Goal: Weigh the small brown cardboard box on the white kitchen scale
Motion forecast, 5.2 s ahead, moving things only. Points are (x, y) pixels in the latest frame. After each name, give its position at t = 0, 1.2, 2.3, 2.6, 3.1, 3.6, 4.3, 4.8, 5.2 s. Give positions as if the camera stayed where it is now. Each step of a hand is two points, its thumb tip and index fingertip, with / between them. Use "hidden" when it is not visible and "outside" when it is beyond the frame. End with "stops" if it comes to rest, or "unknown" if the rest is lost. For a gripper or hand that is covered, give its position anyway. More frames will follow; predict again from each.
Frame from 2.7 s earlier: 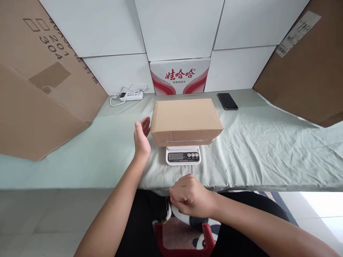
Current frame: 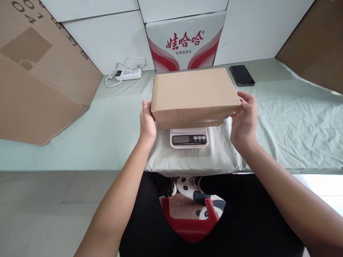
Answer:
small brown cardboard box: (195, 98) (194, 97) (193, 98) (192, 98) (193, 98) (193, 98) (187, 69) (188, 80) (188, 80)
left hand: (137, 96)/(159, 99) (140, 96)/(159, 101) (144, 96)/(162, 105) (144, 96)/(162, 105) (144, 97)/(162, 104) (144, 96)/(162, 102) (147, 78)/(164, 82) (150, 82)/(161, 84) (152, 82)/(167, 85)
right hand: (239, 101)/(235, 95) (242, 96)/(230, 93) (239, 97)/(228, 94) (239, 97)/(227, 94) (238, 97)/(227, 95) (239, 96)/(228, 94) (217, 73)/(218, 59) (216, 80)/(220, 71) (210, 86)/(216, 73)

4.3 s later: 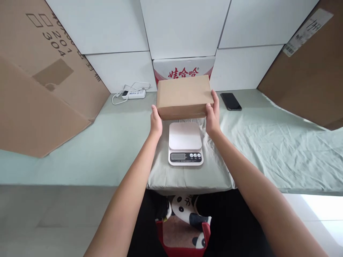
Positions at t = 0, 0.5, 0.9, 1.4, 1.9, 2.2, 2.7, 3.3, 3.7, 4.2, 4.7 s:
small brown cardboard box: (184, 98) (185, 104) (185, 105) (188, 97) (192, 117) (192, 121) (191, 122) (189, 123) stops
left hand: (151, 102)/(165, 105) (153, 105)/(162, 105) (155, 104)/(167, 107) (150, 110)/(163, 107) (149, 131)/(161, 127) (150, 134)/(160, 133) (145, 133)/(158, 134) (143, 131)/(157, 132) (142, 130)/(155, 130) stops
right hand: (208, 103)/(209, 92) (208, 106)/(211, 99) (204, 111)/(208, 100) (210, 115)/(222, 92) (216, 134)/(227, 113) (217, 136)/(227, 117) (218, 134)/(223, 117) (217, 135)/(221, 118) stops

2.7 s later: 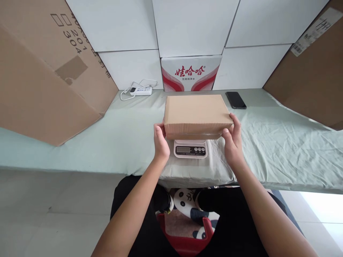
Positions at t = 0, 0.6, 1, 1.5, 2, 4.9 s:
small brown cardboard box: (197, 116) (195, 117) (195, 117) (195, 117) (194, 117) (190, 102)
left hand: (155, 124)/(166, 128) (153, 123)/(164, 126) (152, 122)/(163, 123) (151, 122)/(163, 122) (153, 122)/(163, 121) (160, 105)/(172, 104)

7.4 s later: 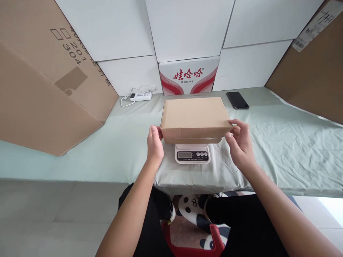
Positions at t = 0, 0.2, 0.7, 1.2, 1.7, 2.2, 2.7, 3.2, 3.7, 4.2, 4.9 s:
small brown cardboard box: (196, 120) (196, 120) (196, 120) (196, 121) (195, 120) (196, 120) (195, 114) (189, 100) (189, 105) (190, 105) (190, 99)
left hand: (152, 124)/(162, 132) (153, 123)/(161, 128) (151, 121)/(159, 125) (148, 121)/(158, 125) (151, 121)/(162, 125) (154, 121)/(164, 126) (156, 115)/(166, 125) (158, 106)/(168, 104) (155, 110)/(161, 106) (160, 110)/(168, 106) (159, 109)/(169, 106)
right hand: (225, 133)/(227, 123) (225, 133)/(228, 121) (224, 132)/(226, 116) (227, 128)/(226, 114) (227, 124)/(225, 112) (227, 123)/(225, 112) (225, 118)/(225, 105) (212, 108)/(214, 95) (211, 108)/(216, 98) (211, 108)/(213, 97) (211, 109)/(219, 93)

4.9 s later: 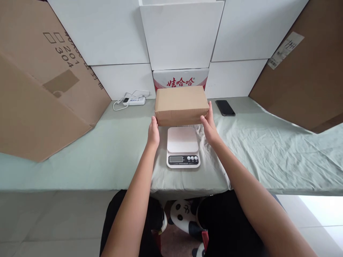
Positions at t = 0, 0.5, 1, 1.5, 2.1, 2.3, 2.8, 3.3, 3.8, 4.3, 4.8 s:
small brown cardboard box: (181, 106) (185, 124) stops
left hand: (151, 114)/(162, 112) (143, 132)/(158, 133) (142, 130)/(158, 136) (140, 128)/(156, 136) (123, 124)/(144, 126) (140, 124)/(156, 128) (143, 124)/(159, 129) (134, 124)/(149, 123) (141, 125)/(158, 130) (140, 125)/(157, 133) (143, 125)/(159, 131)
right hand: (200, 115)/(208, 101) (208, 134)/(211, 121) (212, 135)/(214, 126) (210, 135)/(212, 126) (215, 133)/(214, 122) (213, 133)/(210, 124) (212, 132)/(210, 123) (224, 127)/(220, 119) (223, 127)/(215, 121) (223, 129)/(213, 121) (221, 129)/(214, 121)

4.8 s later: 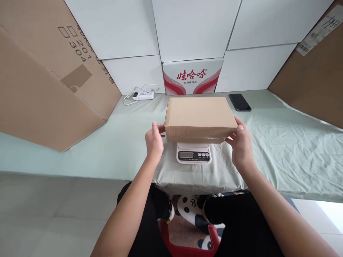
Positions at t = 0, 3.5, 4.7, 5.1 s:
small brown cardboard box: (199, 120) (195, 101) (200, 120) (201, 122)
left hand: (153, 120)/(169, 126) (175, 123)/(175, 105) (173, 142)/(174, 123) (174, 143)/(173, 123)
right hand: (237, 126)/(228, 116) (216, 109)/(216, 99) (227, 137)/(234, 120) (227, 137)/(234, 123)

